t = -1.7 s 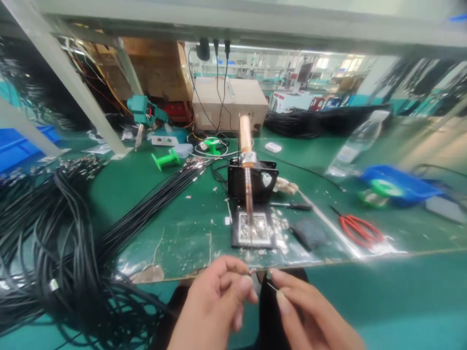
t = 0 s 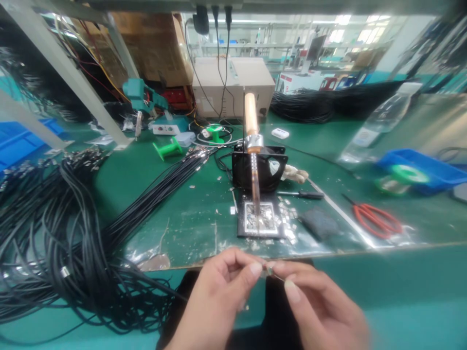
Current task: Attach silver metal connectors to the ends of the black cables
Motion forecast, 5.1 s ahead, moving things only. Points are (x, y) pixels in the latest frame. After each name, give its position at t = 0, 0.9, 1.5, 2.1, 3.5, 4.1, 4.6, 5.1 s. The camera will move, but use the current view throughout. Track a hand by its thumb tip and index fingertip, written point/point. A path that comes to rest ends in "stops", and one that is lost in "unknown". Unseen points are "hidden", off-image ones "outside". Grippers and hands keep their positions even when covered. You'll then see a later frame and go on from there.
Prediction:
black cable with silver connector: (266, 269) (263, 250) (262, 248) (262, 245) (260, 241) (259, 234) stops
thin solder wire: (279, 278) (271, 259) (269, 257) (268, 251) (266, 247) (265, 240) stops
left hand: (264, 260)/(261, 275) (261, 248)/(254, 259) (260, 246)/(251, 257) (263, 242)/(255, 252) (260, 237)/(251, 248) (259, 232)/(250, 242) stops
right hand: (285, 284)/(286, 288) (279, 269)/(274, 272) (278, 264)/(272, 268) (278, 261)/(273, 264) (274, 254)/(268, 254) (273, 247)/(268, 248) (273, 245)/(266, 245) (273, 244)/(266, 245)

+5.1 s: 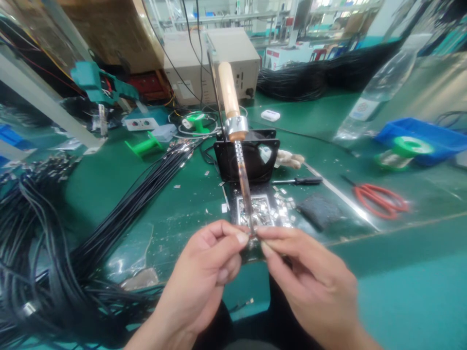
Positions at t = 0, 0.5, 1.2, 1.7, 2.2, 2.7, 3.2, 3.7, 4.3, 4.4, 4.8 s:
black cable with silver connector: (252, 237) (253, 238) (255, 254) (262, 287) (262, 297) (264, 294) (267, 299) (269, 298) (270, 289) (270, 289) (269, 286)
thin solder wire: (259, 241) (259, 242) (263, 261) (266, 272) (265, 278) (265, 276) hidden hidden hidden hidden hidden
left hand: (251, 232)/(239, 246) (252, 234)/(241, 246) (255, 251)/(248, 264) (261, 289)/(254, 305) (257, 302)/(260, 294) (257, 302)/(256, 301) (265, 307)/(265, 306) (269, 300)/(259, 300) (273, 292)/(264, 297) (272, 290)/(263, 297) (270, 287)/(257, 297)
right hand: (269, 247)/(261, 251) (269, 248)/(260, 251) (276, 268)/(271, 277) (276, 277)/(277, 294) (268, 282)/(278, 303) (268, 284)/(276, 302) (274, 286)/(279, 305) (278, 290)/(281, 304) (281, 286)/(283, 303) (280, 285)/(282, 302) (276, 284)/(280, 296)

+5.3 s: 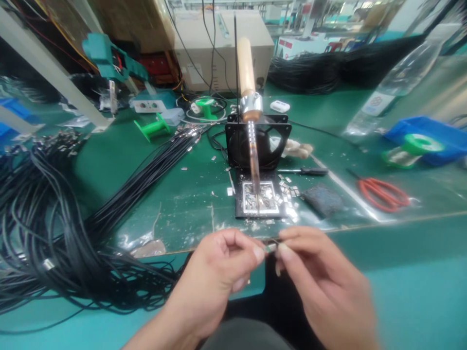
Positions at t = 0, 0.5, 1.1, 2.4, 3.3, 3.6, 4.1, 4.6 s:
black cable with silver connector: (269, 249) (262, 233) (262, 226) (259, 214) stops
thin solder wire: hidden (268, 238) (266, 233) (262, 219) stops
left hand: (271, 248)/(257, 260) (267, 231)/(253, 245) (266, 224)/(252, 237) (262, 213)/(248, 224) stops
right hand: (283, 251)/(280, 256) (276, 246)/(273, 249) (276, 242)/(273, 244) (271, 227)/(267, 229) stops

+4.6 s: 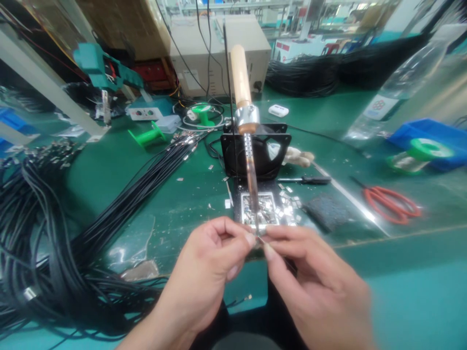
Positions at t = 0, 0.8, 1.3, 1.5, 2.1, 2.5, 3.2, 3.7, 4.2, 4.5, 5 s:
black cable with silver connector: (258, 236) (263, 245) (265, 246) (264, 246) (259, 235) stops
left hand: (261, 233)/(245, 248) (267, 243)/(254, 255) (267, 246)/(257, 259) (266, 244)/(256, 257) (260, 234)/(249, 250) (260, 232)/(248, 246) stops
right hand: (272, 249)/(267, 253) (268, 233)/(273, 250) (268, 236)/(275, 252) (268, 236)/(274, 251) (262, 225)/(269, 241) (259, 222)/(267, 237) stops

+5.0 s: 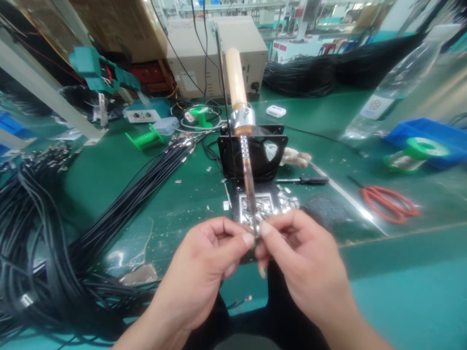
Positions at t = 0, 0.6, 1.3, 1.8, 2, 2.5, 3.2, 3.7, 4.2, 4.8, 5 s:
right hand: (258, 224)/(267, 238) (258, 225)/(266, 241) (272, 245)/(272, 254) (268, 247)/(266, 254) stops

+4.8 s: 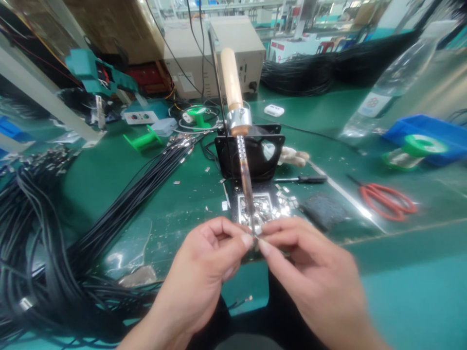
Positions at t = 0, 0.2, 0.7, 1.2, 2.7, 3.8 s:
black cable with silver connector: (255, 237) (255, 238) (256, 239) (255, 261) (253, 303) (254, 303)
dark gray pad: (323, 210) (323, 210) (323, 210) (323, 210) (257, 268) (330, 233)
left hand: (258, 232)/(242, 248) (258, 233)/(241, 248) (257, 233)/(242, 247) (256, 255)/(242, 268) (250, 310)/(243, 323) (249, 307)/(245, 303)
right hand: (266, 245)/(264, 255) (265, 246)/(265, 255) (267, 245)/(265, 255) (330, 210)/(337, 212) (274, 272)/(263, 266) (353, 238)/(354, 233)

